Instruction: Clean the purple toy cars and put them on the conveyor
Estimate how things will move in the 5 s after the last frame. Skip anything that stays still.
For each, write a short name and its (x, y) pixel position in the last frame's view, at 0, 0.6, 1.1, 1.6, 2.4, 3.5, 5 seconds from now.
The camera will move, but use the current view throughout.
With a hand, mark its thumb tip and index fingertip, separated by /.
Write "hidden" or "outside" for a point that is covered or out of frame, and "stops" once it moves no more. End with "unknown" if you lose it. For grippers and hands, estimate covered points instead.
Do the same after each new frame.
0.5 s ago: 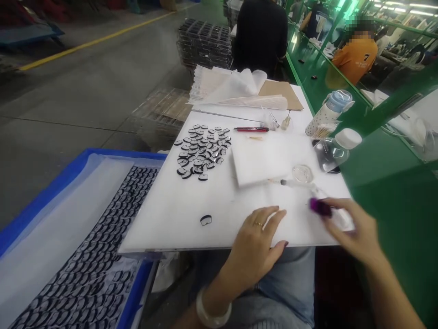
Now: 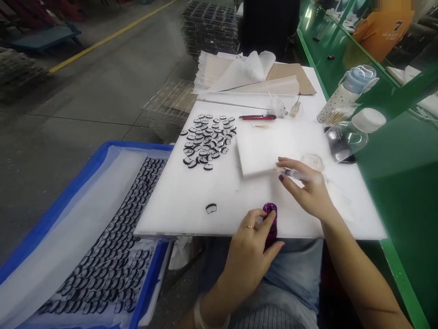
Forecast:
clear plastic syringe: (298, 175) (351, 198) (345, 211) (329, 207) (331, 215) (379, 211) (283, 154)
white wiping cloth: (340, 201) (340, 201) (340, 201) (340, 201) (340, 201) hidden (411, 158)
left hand: (276, 235)/(276, 211) (277, 235)/(279, 211) (280, 231)/(279, 208) (280, 231)/(279, 208) (279, 231)/(278, 209) (280, 233)/(278, 211) (272, 225)/(279, 205)
right hand: (282, 176)/(280, 165) (320, 192)/(318, 201) (393, 201)/(336, 225) (364, 195)/(321, 222) (375, 211)/(320, 228) (405, 183)/(341, 203) outside

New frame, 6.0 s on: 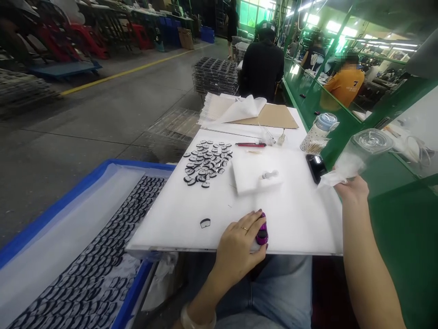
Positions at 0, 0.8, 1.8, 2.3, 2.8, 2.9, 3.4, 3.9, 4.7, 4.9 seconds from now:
purple toy car: (261, 230) (261, 230) (262, 231) (260, 221) stops
white wiping cloth: hidden hidden (316, 141) (306, 178) (292, 226) (289, 237) (271, 249) (278, 233) (273, 236) (274, 251)
small black-edged toy windshield: (205, 223) (205, 223) (205, 223) (205, 223) (214, 224) (234, 224) (263, 231) (256, 230) (260, 226) (259, 231)
left hand: (260, 242)/(266, 220) (260, 241)/(266, 220) (260, 241)/(266, 220) (243, 236)/(244, 219) (213, 223)/(219, 220) (230, 224)/(234, 220) (266, 233)/(266, 220) (253, 230)/(260, 226) (259, 224)/(254, 227) (258, 232)/(263, 225)

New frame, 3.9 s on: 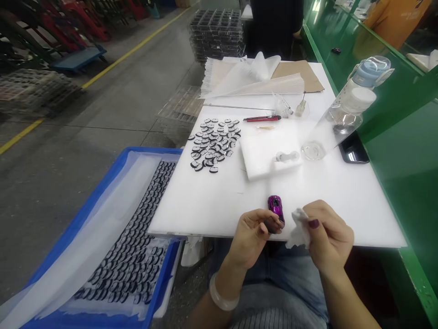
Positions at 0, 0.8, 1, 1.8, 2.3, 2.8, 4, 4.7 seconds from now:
white wiping cloth: (299, 230) (292, 232) (294, 250) (291, 238) (315, 227) (295, 219) (289, 221) (320, 189)
left hand: (266, 226)/(276, 219) (274, 218)/(269, 220) (273, 229)/(280, 218) (272, 230)/(274, 219) (272, 228)/(270, 215) (280, 223)/(282, 214) (275, 216)/(281, 205) (277, 217)/(280, 207)
right hand: (305, 216)/(295, 216) (280, 220)/(275, 220) (277, 221)/(279, 236) (295, 236)/(287, 233) (311, 218)/(305, 217) (287, 216)/(286, 216) (294, 223)/(290, 221) (312, 204)/(310, 194)

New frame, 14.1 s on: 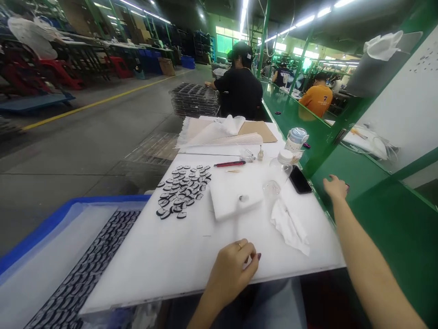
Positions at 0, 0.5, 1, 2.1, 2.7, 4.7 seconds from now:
purple toy car: (341, 187) (340, 188) (338, 190) (248, 266) (247, 261) (249, 261)
clear plastic syringe: (243, 198) (243, 198) (243, 198) (259, 209) (282, 235) (267, 201)
left hand: (254, 254)/(250, 265) (252, 253)/(250, 263) (254, 253)/(254, 259) (259, 285)/(253, 250) (257, 278)/(249, 251) (259, 281)/(249, 253)

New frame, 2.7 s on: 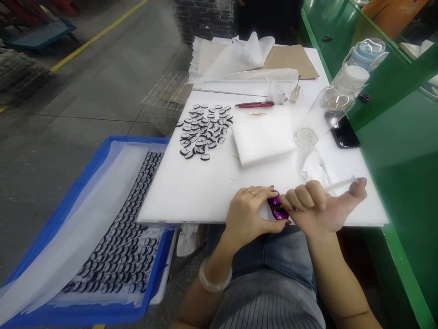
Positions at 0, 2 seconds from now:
clear plastic syringe: (332, 187) (329, 138)
right hand: (382, 178)/(325, 209) (337, 120)/(301, 157)

